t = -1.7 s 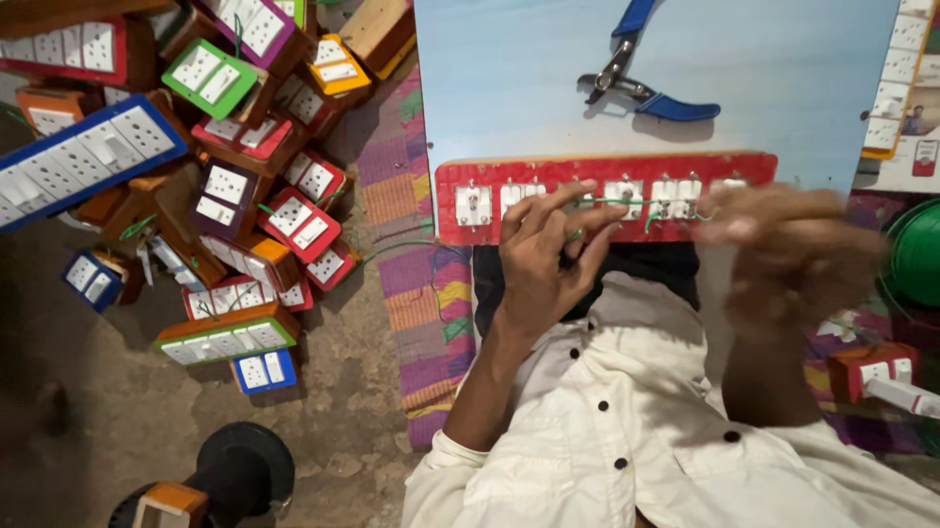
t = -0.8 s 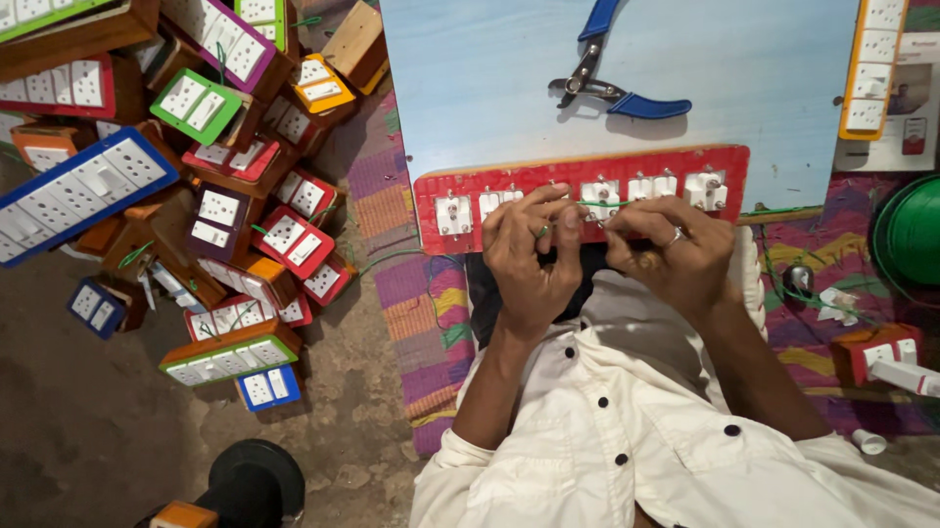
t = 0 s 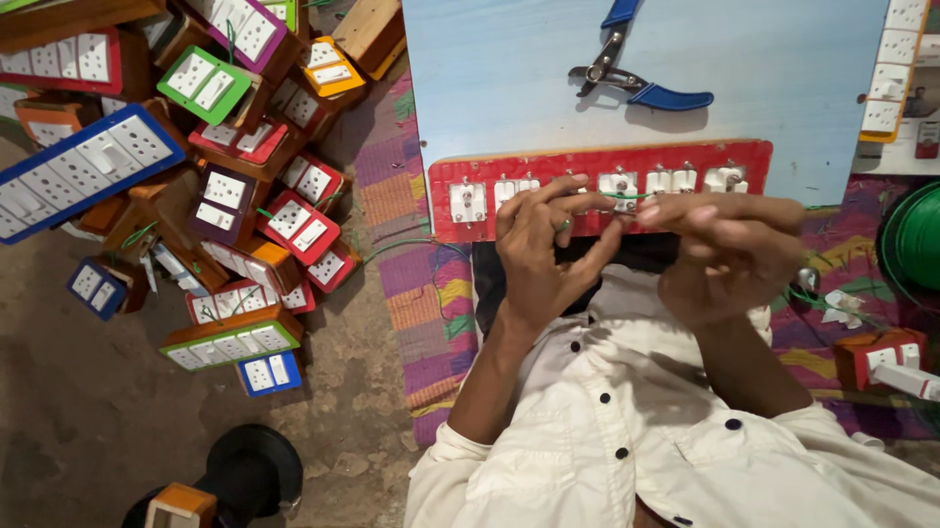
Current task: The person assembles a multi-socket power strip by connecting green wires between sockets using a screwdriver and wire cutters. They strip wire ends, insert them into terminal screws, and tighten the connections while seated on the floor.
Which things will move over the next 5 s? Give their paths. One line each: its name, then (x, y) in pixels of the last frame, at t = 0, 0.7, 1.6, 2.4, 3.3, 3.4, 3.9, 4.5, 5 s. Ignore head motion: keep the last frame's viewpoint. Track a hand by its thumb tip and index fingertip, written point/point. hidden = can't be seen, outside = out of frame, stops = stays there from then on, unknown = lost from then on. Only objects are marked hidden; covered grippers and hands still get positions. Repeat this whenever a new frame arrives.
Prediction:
yellow-handled screwdriver: (646, 219) (632, 235) (629, 216) hidden hidden hidden hidden hidden (590, 218)
green wire: (605, 197) (583, 194) (558, 197) (553, 203) (555, 200) (556, 200) (558, 200) (588, 193) (593, 193)
left hand: (615, 218)/(570, 227) (572, 216)/(601, 200) (572, 226)/(529, 241) (563, 225)/(540, 225) (540, 242)/(542, 221) (541, 241)/(545, 218) (556, 235)/(559, 208) (571, 227)/(567, 190) (564, 227)/(567, 192)
right hand: (706, 238)/(721, 212) (611, 256)/(642, 257) (651, 239)/(682, 201) (566, 280)/(554, 278) (611, 265)/(600, 260) (604, 268)/(588, 264) (594, 263)/(588, 254) (580, 262)/(584, 239) (586, 248)/(594, 224)

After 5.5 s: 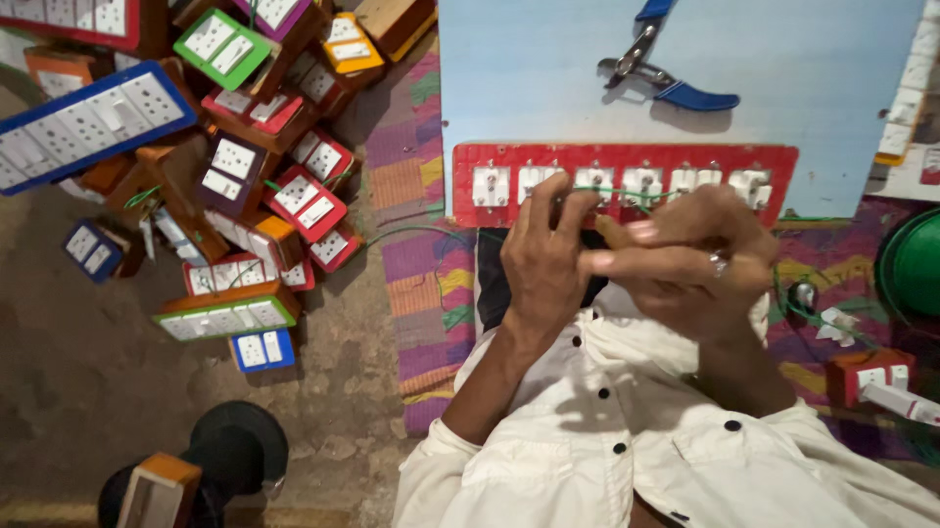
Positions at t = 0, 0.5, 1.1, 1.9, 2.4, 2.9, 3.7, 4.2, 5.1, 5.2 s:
blue-handled wire cutters: (646, 70) (646, 70) (650, 42) (904, 43) (570, 256) (584, 262) (643, 288) (633, 239) (686, 240) (722, 235)
yellow-handled screwdriver: (611, 232) (598, 184) (587, 141) stops
green wire: (608, 191) (617, 194) (609, 195) (587, 201) (571, 207) (569, 208) (570, 211) (585, 206) (604, 202) (603, 206)
left hand: (597, 229)/(591, 195) (594, 226)/(591, 192) (592, 215)/(585, 200) (586, 248)/(554, 230) (545, 228)/(534, 221) (548, 238)/(542, 231) (558, 235)/(530, 252) (571, 210)/(570, 202) (623, 216)/(588, 220) (646, 220)/(589, 219)
right hand: (603, 262)/(611, 244) (608, 257)/(602, 250) (615, 117)/(611, 92) outside/(859, 62) (561, 281)/(563, 275) (565, 283)/(570, 256) (608, 298)/(622, 266) (626, 267)/(654, 177) (641, 261)/(677, 191) (664, 250)/(687, 190)

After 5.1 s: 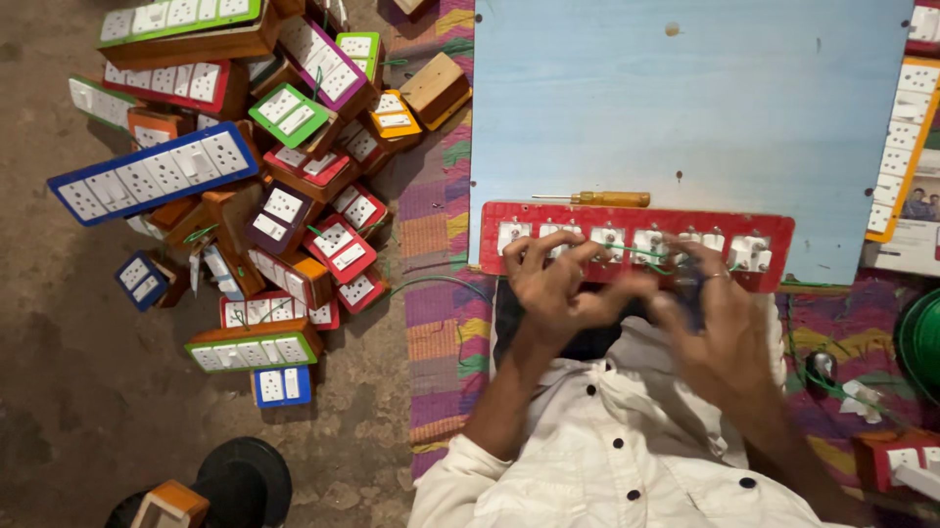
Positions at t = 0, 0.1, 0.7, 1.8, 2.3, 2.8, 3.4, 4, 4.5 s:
blue-handled wire cutters: (686, 282) (716, 276) (647, 125) stops
yellow-handled screwdriver: (595, 198) (595, 198) (615, 200) (609, 281) (615, 280) (618, 253) hidden hidden hidden
green wire: (613, 246) (612, 249) (593, 245) (590, 244) (592, 242) (588, 245) (576, 250) (579, 253) (588, 259)
left hand: (630, 260)/(598, 262) (650, 263)/(600, 260) (573, 258)/(546, 272) (562, 254)/(559, 251) (559, 259)/(562, 247) (584, 264)/(541, 273) (573, 256)/(552, 250) (575, 266)/(559, 256) (579, 273)/(569, 253)
right hand: (647, 302)/(678, 242) (667, 291)/(686, 240) (636, 196)/(633, 189) (578, 264)/(596, 271) (598, 258)/(589, 248) (674, 262)/(693, 232) (622, 262)/(590, 261) (603, 285)/(573, 271) (596, 295)/(577, 283)

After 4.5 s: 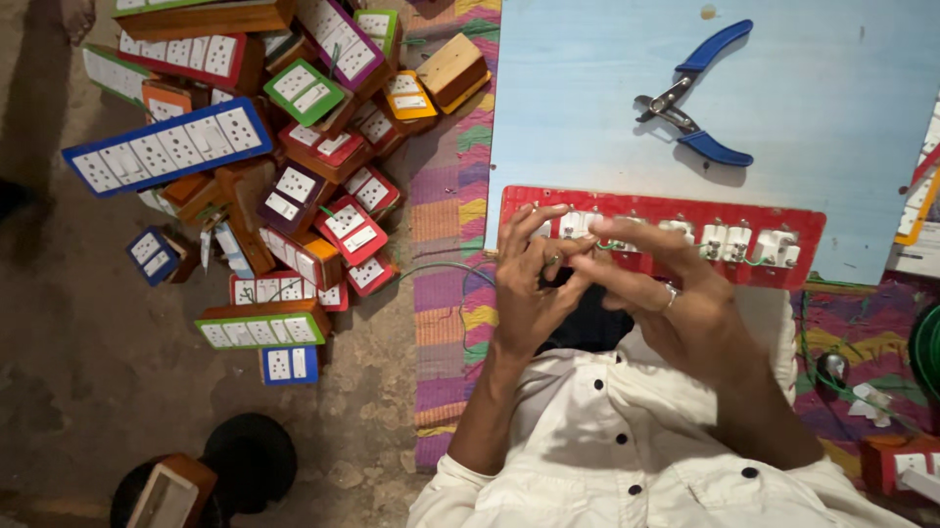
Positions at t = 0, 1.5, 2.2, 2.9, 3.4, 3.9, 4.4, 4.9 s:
green wire: (605, 245) (467, 274) (466, 318) (470, 319) (470, 312) (487, 297) (480, 303) (605, 241)
left hand: (595, 260)/(586, 238) (539, 273)/(540, 265) (557, 263)/(553, 233) (550, 267)/(554, 232) (551, 268)/(559, 231) (579, 255)/(558, 231) (588, 264)/(554, 241) (580, 243)/(550, 230)
right hand: (614, 284)/(595, 270) (553, 302)/(554, 290) (578, 263)/(569, 276) (574, 277)/(569, 265) (596, 284)/(577, 279) (570, 277)/(566, 266) (568, 283)/(556, 269) (679, 187)/(717, 175)

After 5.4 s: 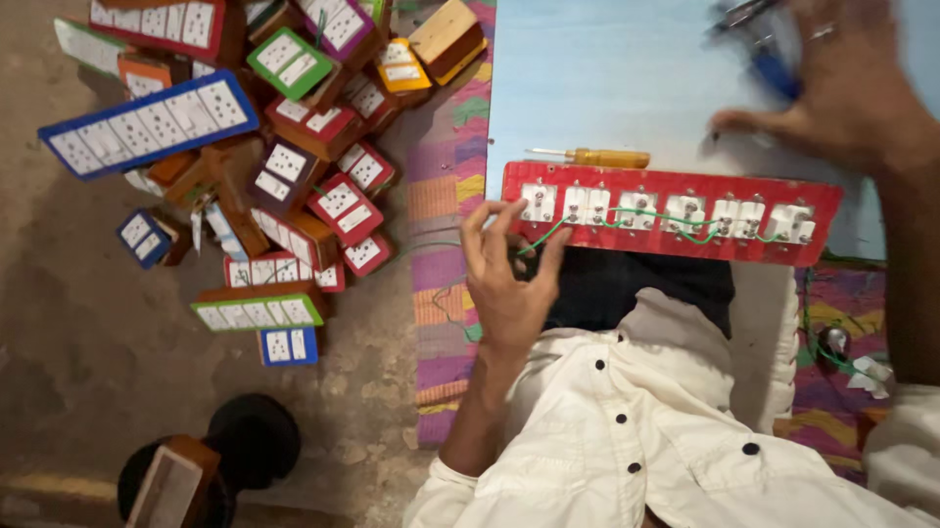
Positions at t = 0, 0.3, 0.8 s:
blue-handled wire cutters: (761, 29) (831, 28) (574, 265)
left hand: (558, 233)/(530, 207) (510, 230)/(528, 204) (508, 228)/(482, 197)
right hand: (735, 124)/outside (820, 76)/(858, 25) (576, 289)/(553, 285)

